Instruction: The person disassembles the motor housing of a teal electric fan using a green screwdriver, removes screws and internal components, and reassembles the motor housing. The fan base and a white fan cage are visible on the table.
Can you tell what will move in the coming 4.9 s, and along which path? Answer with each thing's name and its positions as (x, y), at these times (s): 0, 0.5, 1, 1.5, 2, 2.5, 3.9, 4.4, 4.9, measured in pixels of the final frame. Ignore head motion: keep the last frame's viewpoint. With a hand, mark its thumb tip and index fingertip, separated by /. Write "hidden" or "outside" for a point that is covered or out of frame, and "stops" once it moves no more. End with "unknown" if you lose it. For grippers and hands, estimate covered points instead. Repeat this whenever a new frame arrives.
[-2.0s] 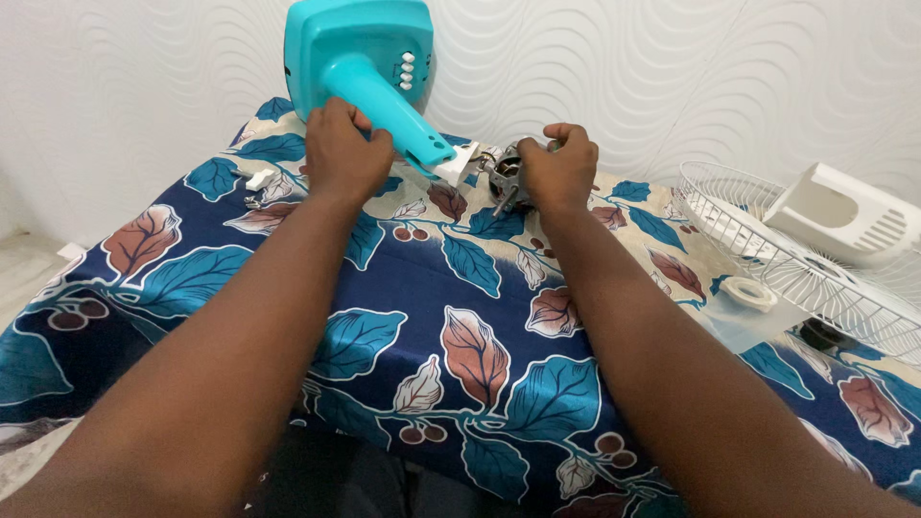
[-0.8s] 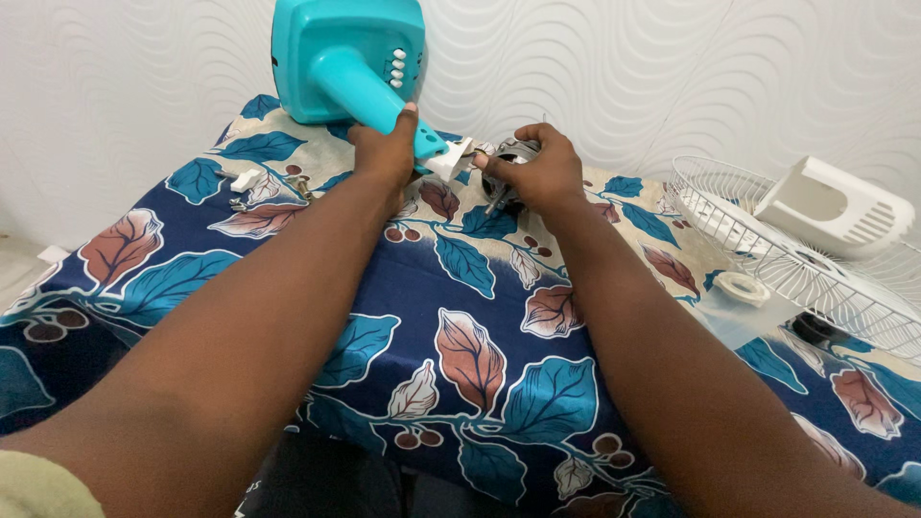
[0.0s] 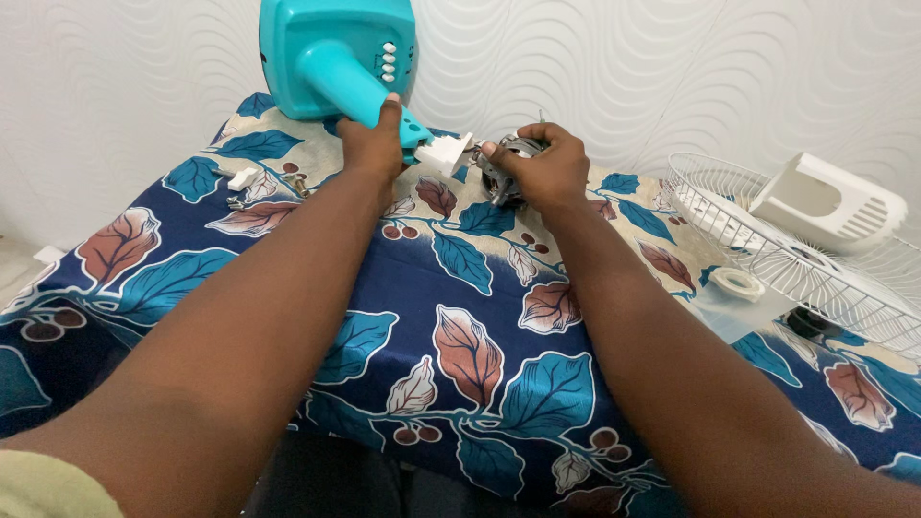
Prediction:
fan motor assembly with white bracket: (505, 168) (516, 157) (522, 155) (514, 157) (515, 153) (514, 151) (517, 152) (525, 154) (525, 151)
green screwdriver: (543, 127) (559, 128) (571, 125) (567, 131) (565, 124) (559, 116) (565, 116) (579, 123) (577, 123)
left hand: (394, 97)/(361, 116) (392, 90)/(365, 111) (402, 121)/(362, 134) (441, 149)/(378, 67) (461, 141)/(439, 108) (438, 104)/(434, 138) (435, 160)/(434, 128) (414, 131)/(428, 111) (408, 117)/(410, 113)
right hand: (487, 150)/(519, 142) (511, 125)/(533, 125) (525, 114)/(542, 121) (522, 118)/(537, 125) (516, 114)/(537, 118) (501, 120)/(533, 114) (511, 115)/(540, 114) (530, 110)/(550, 115) (534, 108)/(548, 111)

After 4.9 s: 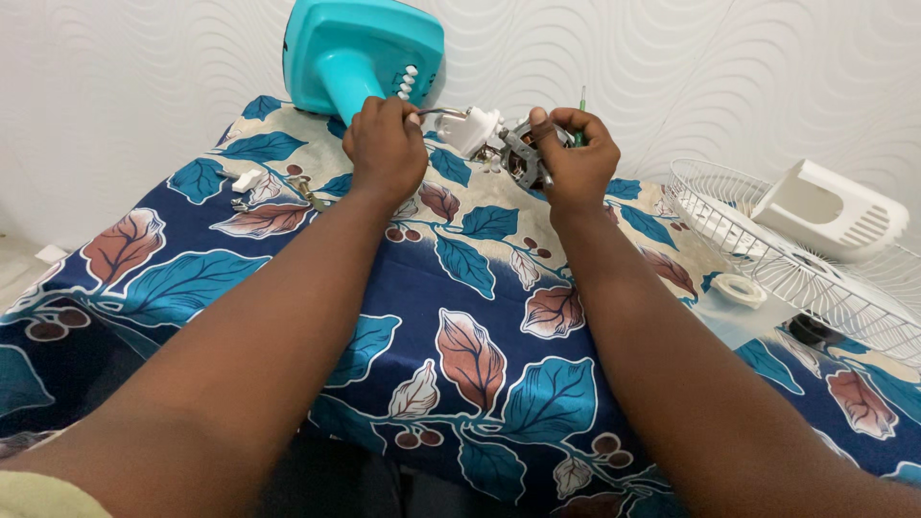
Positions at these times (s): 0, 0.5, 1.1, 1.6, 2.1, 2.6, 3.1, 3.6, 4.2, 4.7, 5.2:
teal fan base: (360, 65) (362, 62) (376, 63) (415, 94) (417, 94) (411, 95) (415, 76) (411, 61) (340, 63) (329, 76) (329, 88)
fan motor assembly with white bracket: (528, 154) (531, 155) (524, 160) (514, 169) (516, 172) (510, 171) (512, 169) (525, 165) (520, 176) (520, 175) (530, 172)
green screwdriver: (580, 127) (586, 127) (577, 132) (565, 134) (566, 136) (557, 138) (560, 127) (574, 124) (565, 133) (563, 135) (572, 135)
left hand: (412, 118)/(414, 114) (406, 117)/(400, 114) (467, 127)/(460, 106) (476, 162)/(475, 141) (405, 141)/(380, 108) (413, 141)/(385, 146) (399, 106)/(372, 126) (382, 94)/(389, 126) (356, 133)/(369, 151) (380, 152)/(366, 179) (437, 121)/(384, 72)
right hand: (538, 111)/(551, 114) (541, 110)/(557, 118) (525, 119)/(551, 125) (507, 134)/(539, 133) (508, 134)/(538, 134) (501, 135)/(535, 134) (506, 140)/(535, 131) (523, 134)/(549, 131) (515, 140)/(540, 137) (513, 143)/(540, 139) (565, 134)/(549, 134)

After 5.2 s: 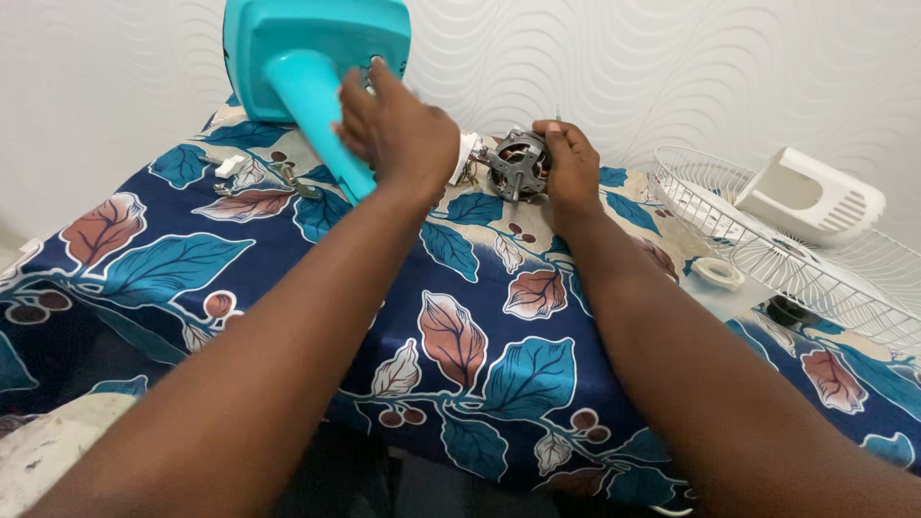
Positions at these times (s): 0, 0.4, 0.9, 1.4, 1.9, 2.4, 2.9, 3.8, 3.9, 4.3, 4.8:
fan motor assembly with white bracket: (518, 164) (512, 162) (508, 166) (521, 136) (531, 114) (513, 107) (513, 97) (518, 111) (513, 113) (542, 107) (566, 105)
green screwdriver: (558, 127) (560, 126) (562, 126) (565, 126) (587, 81) (565, 78) (551, 127) (568, 80) (563, 79) (591, 96) hidden
left hand: (425, 112)/(371, 63) (478, 178)/(468, 144) (467, 188)/(463, 145) (471, 184)/(471, 132) (504, 170)/(489, 83) (518, 159)/(486, 75) (518, 148)/(489, 70) (508, 122)/(499, 74) (511, 139)/(501, 83) (501, 158)/(481, 99) (468, 154)/(486, 133)
right hand: (552, 126)/(536, 126) (543, 135)/(539, 148) (519, 138)/(518, 164) (505, 170)/(546, 127) (494, 158)/(566, 74) (502, 160)/(551, 71) (485, 160)/(552, 77) (519, 145)/(551, 72) (516, 133)/(548, 67) (514, 156)/(565, 86) (532, 143)/(561, 112)

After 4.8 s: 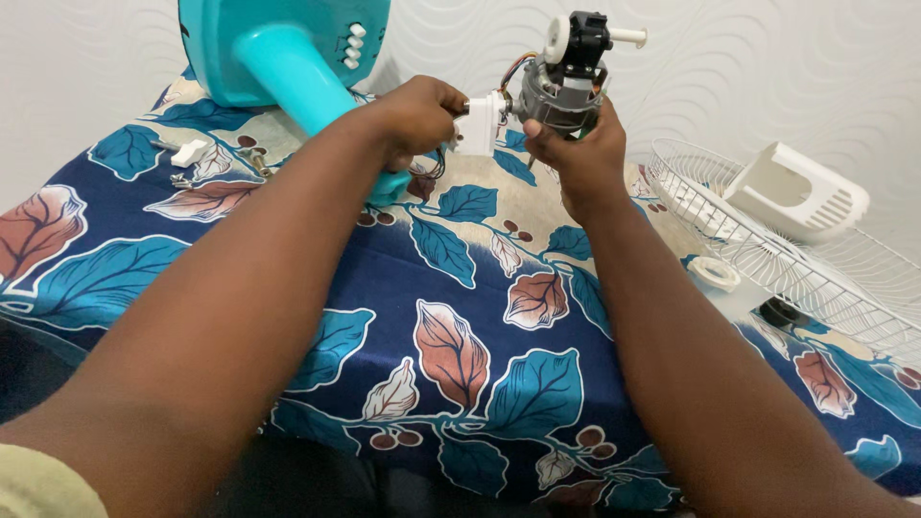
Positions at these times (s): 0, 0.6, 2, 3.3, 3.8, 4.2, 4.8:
fan motor assembly with white bracket: (563, 85) (574, 87) (508, 95) (476, 114) stops
green screwdriver: hidden hidden (568, 63) (534, 93) (521, 97) (518, 86) (520, 80)
left hand: (452, 136)/(471, 114) (462, 100)/(470, 114) (509, 120)/(493, 53) (476, 121)/(484, 61) (478, 121)/(484, 62) (477, 123)/(488, 60) (479, 120)/(493, 57)
right hand: (527, 127)/(558, 93) (561, 96)/(566, 96) (482, 144)/(549, 57) (516, 83)/(525, 77) (493, 85)/(510, 99) (486, 86)/(501, 83) (510, 67)/(499, 73)

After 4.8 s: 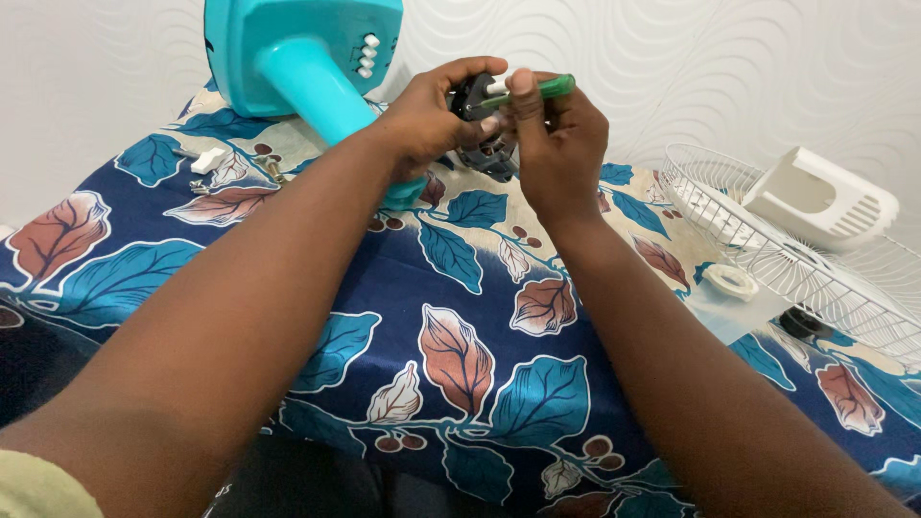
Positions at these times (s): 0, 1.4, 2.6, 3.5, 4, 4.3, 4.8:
green screwdriver: (532, 92) (527, 86) (531, 89) (527, 84) (528, 84) (528, 87) (564, 110)
right hand: (521, 80)/(512, 86) (524, 73)/(547, 34) (525, 83)/(547, 66) (534, 83)/(559, 37) (538, 78)/(559, 35) (519, 79)/(542, 55) (536, 106)/(544, 99)

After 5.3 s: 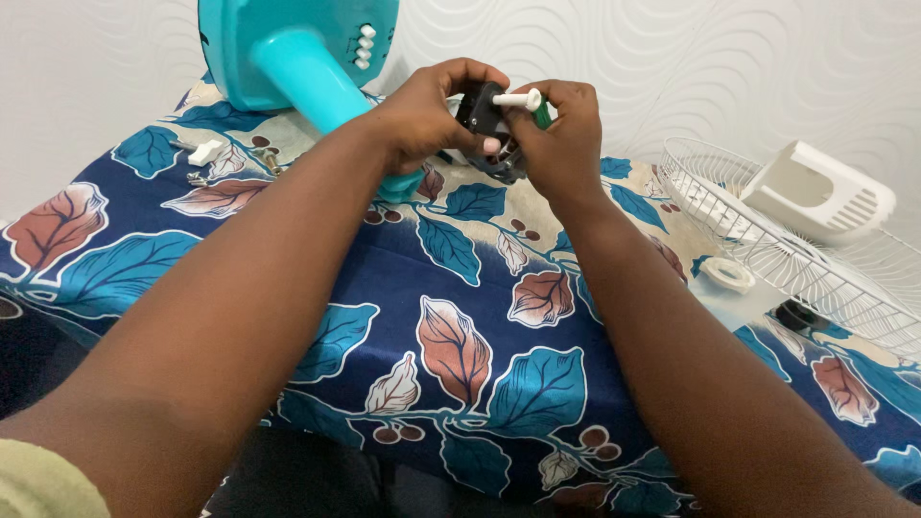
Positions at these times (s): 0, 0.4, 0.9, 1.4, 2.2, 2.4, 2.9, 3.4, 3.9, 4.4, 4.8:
green screwdriver: (541, 114) (543, 109) (566, 108) (534, 161) (530, 131) (546, 108) (546, 100) (549, 101) (548, 102) (544, 89) (545, 91)
left hand: (493, 154)/(506, 88) (495, 157)/(506, 89) (499, 139)/(504, 75) (495, 135)/(506, 74) stops
right hand: (509, 109)/(518, 98) (515, 111)/(526, 98) (531, 99)/(538, 102) (498, 188)/(497, 183) (593, 84)/(547, 115) (603, 63)/(564, 103) (540, 70)/(546, 93) (540, 68)/(548, 93) (535, 72)/(550, 93) (524, 84)/(558, 67) (524, 92)/(550, 77)

